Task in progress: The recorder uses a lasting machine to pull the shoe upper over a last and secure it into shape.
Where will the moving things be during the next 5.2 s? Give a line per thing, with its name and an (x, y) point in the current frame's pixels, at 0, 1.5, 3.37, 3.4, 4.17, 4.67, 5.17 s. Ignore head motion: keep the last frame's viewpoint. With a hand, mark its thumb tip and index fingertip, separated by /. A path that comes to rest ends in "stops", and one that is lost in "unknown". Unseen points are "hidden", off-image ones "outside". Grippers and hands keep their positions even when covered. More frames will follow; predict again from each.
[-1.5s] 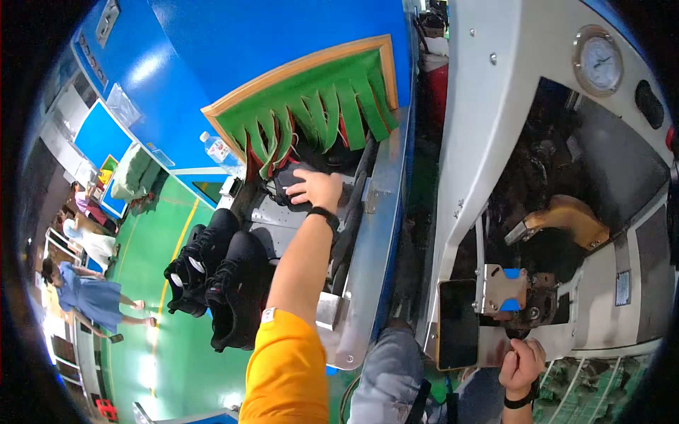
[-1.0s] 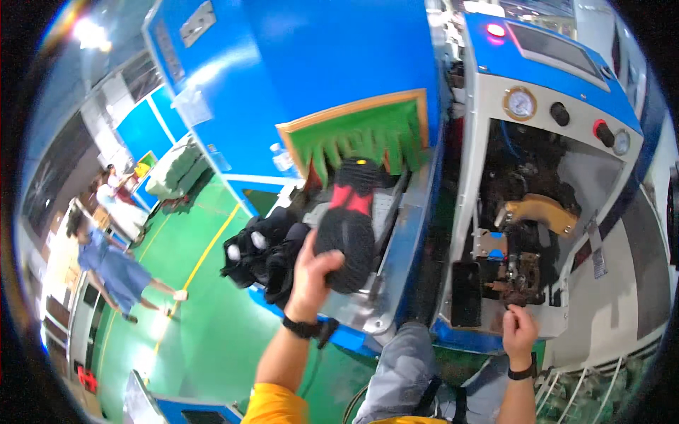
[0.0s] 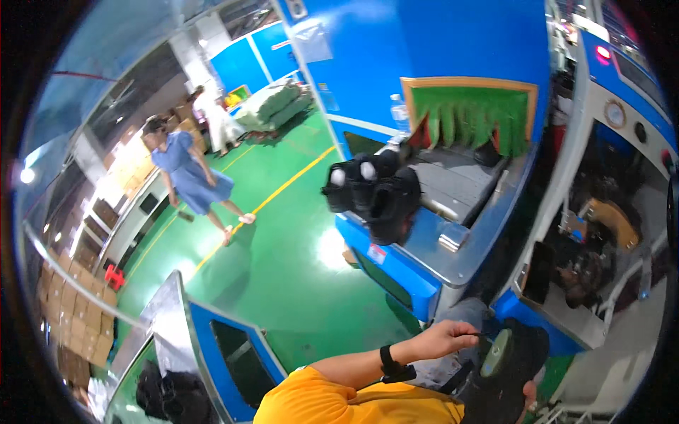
black sneaker with red sole patch: (507, 375) (507, 382) (529, 386) (532, 385) (625, 285) (615, 282) (635, 257)
green shoe last: (495, 353) (494, 362) (510, 370) (514, 367) (603, 251) hidden hidden
left hand: (476, 339)/(475, 342) (496, 356)/(481, 359) (474, 391)/(492, 371) (477, 389)/(494, 369) (484, 354)/(488, 360) (482, 348)/(484, 353) (485, 357)/(482, 361)
right hand: (504, 385)/(512, 355) (504, 399)/(524, 369) (529, 408)/(548, 372) (532, 404)/(554, 369) (618, 256)/(640, 227) (608, 243)/(633, 215) (610, 267)/(643, 235)

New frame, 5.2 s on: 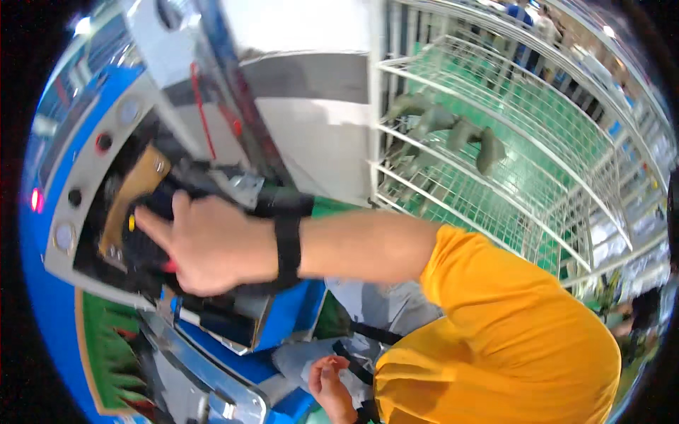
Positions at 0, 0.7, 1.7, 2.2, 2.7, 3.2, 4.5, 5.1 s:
black sneaker with red sole patch: (175, 228) (361, 303) (332, 341) (335, 351) (377, 302) outside outside outside
green shoe last: hidden (236, 261) (407, 238) (449, 215) hidden hidden hidden hidden
left hand: (325, 366)/(331, 363) (298, 370)/(279, 354) (312, 371)/(321, 366) (327, 363)/(331, 368) (361, 360)/(357, 357) outside outside outside
right hand: (186, 277)/(153, 215) (374, 363)/(324, 333) (422, 263)/(419, 241) (443, 219)/(452, 216) (430, 232)/(435, 230) (357, 242)/(353, 238) (284, 234)/(287, 239) (277, 233)/(274, 235)

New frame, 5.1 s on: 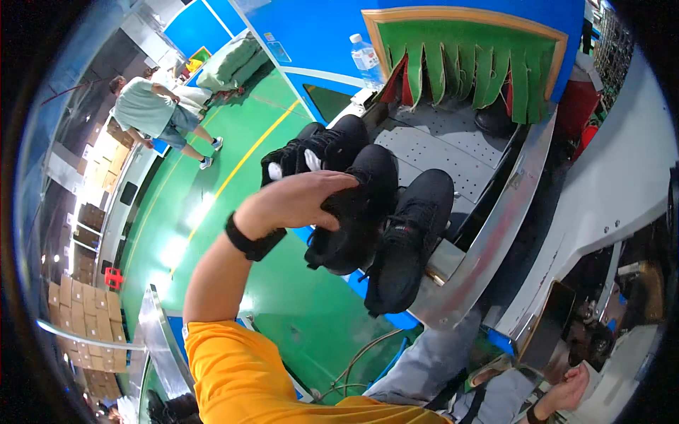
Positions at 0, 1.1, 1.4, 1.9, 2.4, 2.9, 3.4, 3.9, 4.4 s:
black sneaker with red sole patch: (410, 240) (410, 240) (410, 240) (410, 240) (410, 240) (408, 263) (398, 278) (396, 268) (397, 270)
black sneaker with red sole patch: (356, 210) (434, 411) (432, 423) (431, 410) (450, 408) (483, 357) (465, 280) (449, 259) (444, 252)
left hand: (339, 213)/(359, 181) (433, 412)/(441, 394) (449, 381)/(432, 374) (448, 362)/(435, 356) (424, 311)/(427, 287) (417, 220)/(403, 216) (409, 224)/(395, 237) (401, 224)/(389, 240) (389, 275)/(376, 238)
right hand: (583, 374)/(582, 363) (491, 415)/(444, 383) (478, 418)/(449, 397) (475, 404)/(452, 384) (499, 411)/(478, 391) (525, 364)/(504, 339) (500, 286)/(472, 271) (483, 277)/(459, 272) (477, 277)/(459, 272)

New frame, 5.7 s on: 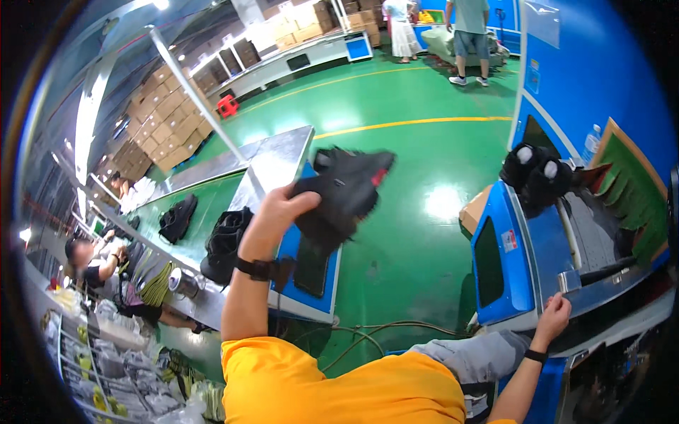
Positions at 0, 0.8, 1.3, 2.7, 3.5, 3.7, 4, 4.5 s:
black sneaker with white stuffing: hidden hidden (601, 176) (601, 236) (534, 347) (527, 352) (518, 349) (518, 342)
left hand: (320, 196)/(323, 191) (320, 108)/(317, 106) (588, 186)/(591, 184) (587, 236)/(596, 225) (556, 320)/(560, 310) (560, 308)/(552, 310) (557, 300)/(548, 307) (550, 296)/(547, 300)
right hand: (562, 293)/(558, 299) (552, 301)/(551, 304) (522, 303)/(533, 298) (533, 301)/(546, 294) (555, 350)/(548, 328) (550, 347)/(542, 327) (545, 351)/(524, 325) (540, 345)/(525, 324)

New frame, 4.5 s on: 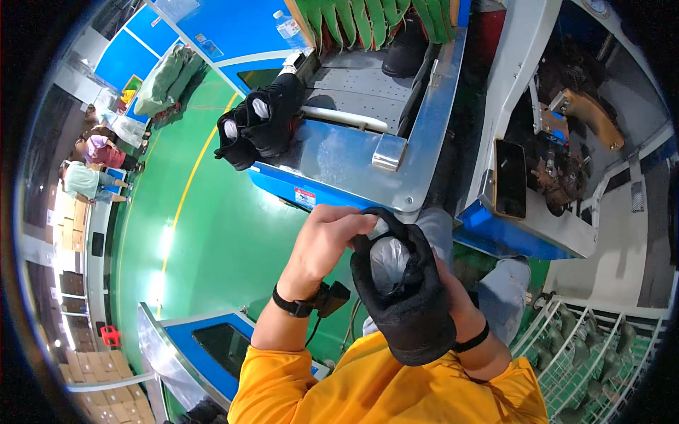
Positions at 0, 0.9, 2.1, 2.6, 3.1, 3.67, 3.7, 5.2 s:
black sneaker with white stuffing: (401, 287) (395, 266) (425, 258) (430, 260) (400, 246) (318, 144) (317, 144) (322, 144)
left hand: (369, 225)/(375, 225) (323, 238)/(348, 208) (406, 312)/(386, 234) (419, 308)/(414, 247) (370, 261)/(368, 220) (291, 148)/(288, 125) (292, 149)/(289, 125) (334, 72)/(333, 73)
right hand: (431, 249)/(390, 257) (424, 273)/(417, 232) (461, 277)/(427, 254) (470, 286)/(441, 254) (430, 265)/(419, 221) (433, 220)/(431, 204) (435, 209)/(434, 195) (404, 189)/(411, 188)

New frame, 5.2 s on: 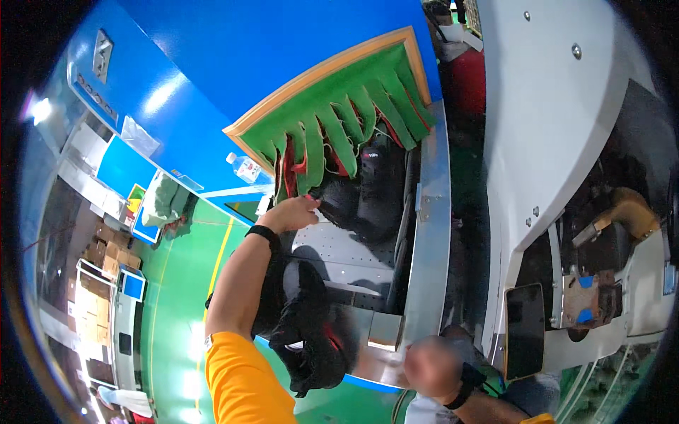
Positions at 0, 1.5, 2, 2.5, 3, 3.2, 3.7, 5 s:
black sneaker with white stuffing: (310, 329) (310, 329) (310, 329) (310, 329) (310, 329) (310, 329) (310, 329) (326, 339)
black sneaker with white stuffing: hidden (322, 162) (318, 132) (337, 324) (394, 357) (387, 361) (382, 363) (384, 357)
left hand: (310, 218)/(310, 215) (327, 173)/(309, 160) (296, 125)/(296, 126) (330, 386)/(320, 385) (415, 413)/(413, 409) (414, 413)/(409, 408) (362, 418)/(357, 414) (286, 318)/(293, 312)
right hand: (408, 358)/(415, 356) (408, 357)/(410, 350) (410, 359)/(412, 353) (425, 346)/(428, 330) (406, 359)/(412, 336) (389, 351)/(392, 339) (387, 344)/(392, 341) (388, 317)/(393, 313)

